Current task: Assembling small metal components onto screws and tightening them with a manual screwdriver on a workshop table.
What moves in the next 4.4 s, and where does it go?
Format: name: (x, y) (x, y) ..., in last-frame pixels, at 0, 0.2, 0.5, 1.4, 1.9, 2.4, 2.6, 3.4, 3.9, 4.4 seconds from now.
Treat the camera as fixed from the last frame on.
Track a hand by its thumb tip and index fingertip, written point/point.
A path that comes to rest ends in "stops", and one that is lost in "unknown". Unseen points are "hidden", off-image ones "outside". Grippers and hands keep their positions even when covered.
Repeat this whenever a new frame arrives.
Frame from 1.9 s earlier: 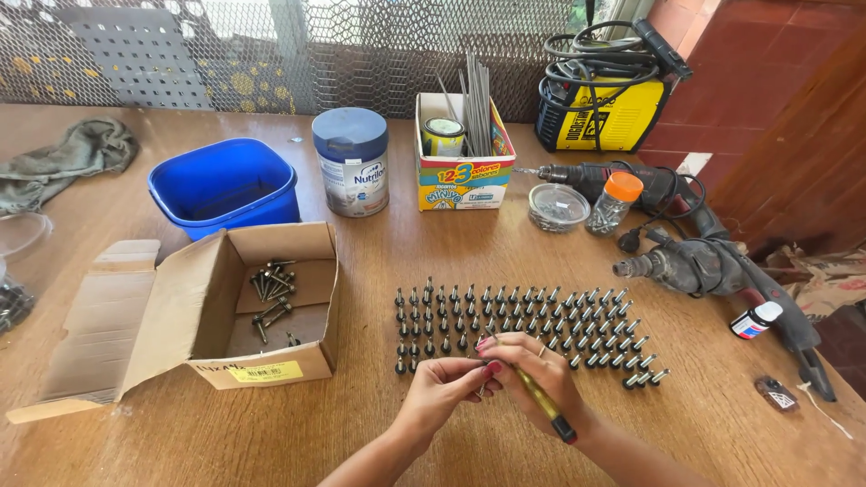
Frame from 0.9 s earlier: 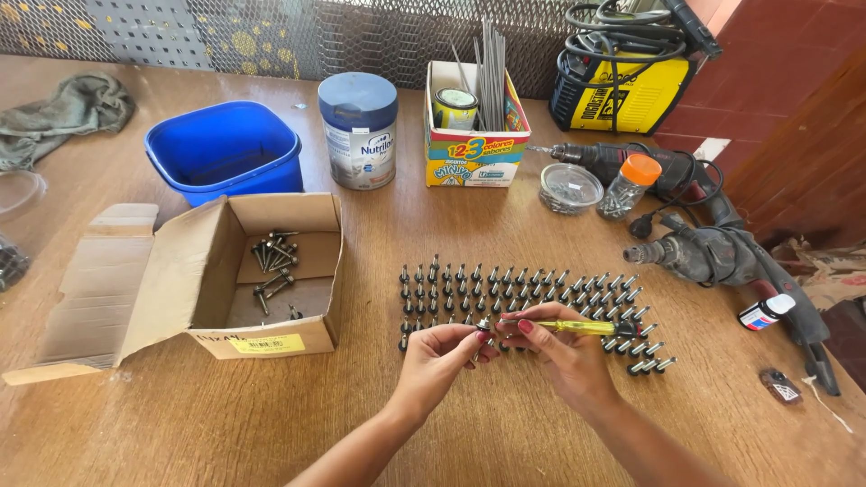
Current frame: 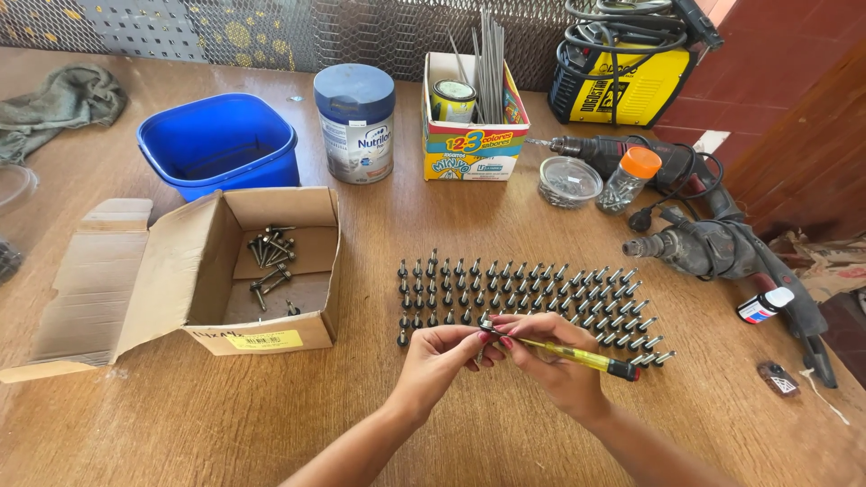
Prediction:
right hand: (511, 346)/(509, 335) (510, 348)/(513, 341) (510, 345)/(520, 343) (508, 347)/(518, 345) (505, 347)/(515, 344) (509, 347)/(520, 345) (508, 346)/(521, 347) (506, 347)/(522, 350) (504, 348)/(515, 351) (511, 345)/(527, 347)

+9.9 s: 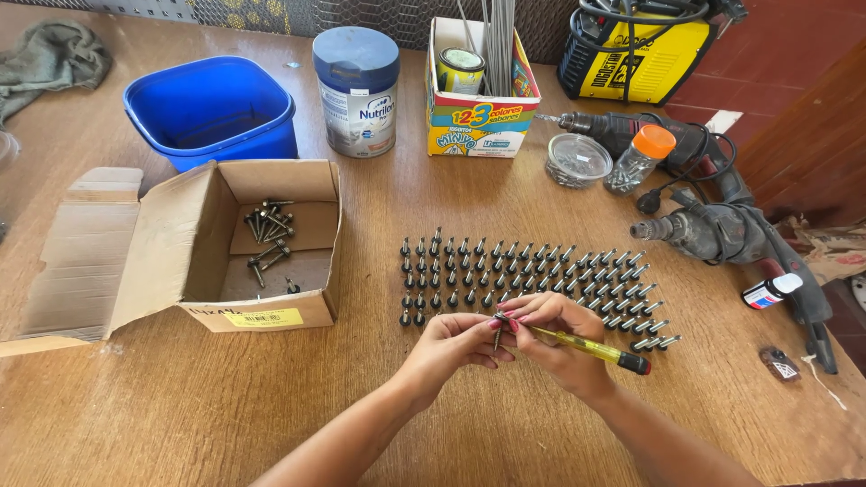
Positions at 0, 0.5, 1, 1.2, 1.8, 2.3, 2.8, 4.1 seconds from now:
yellow screwdriver with black and red cap: (586, 345) (590, 347) (577, 347) (590, 337) (582, 341) (584, 339) (588, 340) (577, 361)

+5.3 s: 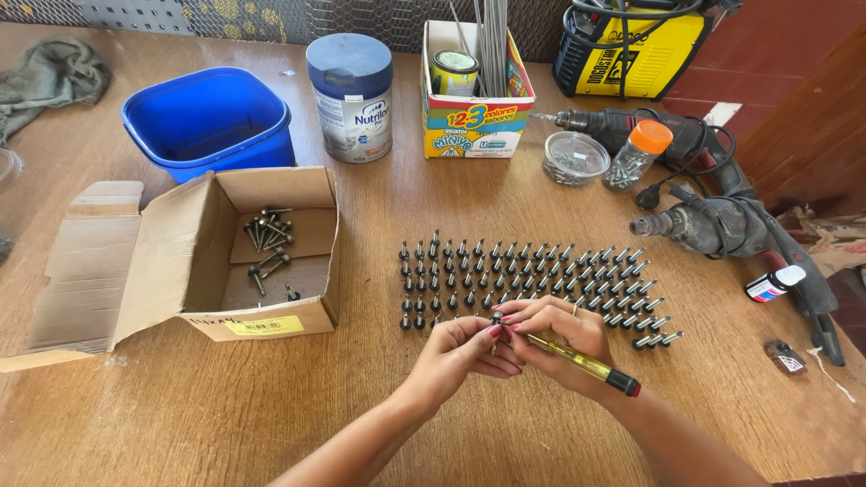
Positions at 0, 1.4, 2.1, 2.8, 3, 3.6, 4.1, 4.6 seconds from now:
yellow screwdriver with black and red cap: (579, 360) (581, 359) (589, 353) (570, 371) (575, 368) (580, 365) (568, 376) (568, 375)
left hand: (499, 330)/(513, 341) (501, 332)/(513, 340) (501, 327)/(514, 344) (502, 339)/(503, 343) (499, 335)/(504, 343) (500, 331)/(510, 339) (502, 339)/(495, 333) (503, 340)/(503, 339)

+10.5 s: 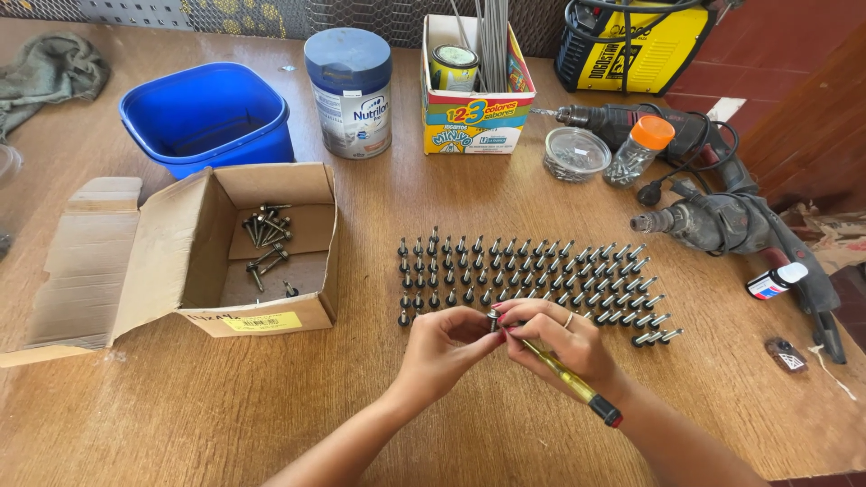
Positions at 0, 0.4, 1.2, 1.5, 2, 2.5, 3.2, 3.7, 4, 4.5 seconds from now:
yellow screwdriver with black and red cap: (568, 377) (574, 372) (587, 363) (574, 373) (569, 373) (581, 365) (569, 376) (569, 368) (590, 346) (579, 308)
left hand: (505, 339)/(497, 333) (502, 338)/(504, 336) (495, 325)/(510, 336) (507, 336)/(500, 325) (501, 336)/(502, 331) (497, 327)/(510, 337) (499, 335)/(496, 339) (494, 324)/(498, 330) stops
right hand: (506, 342)/(518, 340) (504, 340)/(517, 343) (511, 331)/(531, 337) (509, 338)/(521, 336) (504, 337)/(516, 338) (510, 334)/(525, 337) (502, 341)/(514, 341) (509, 327)/(521, 328) (518, 327)/(522, 315) (522, 312)/(514, 303)

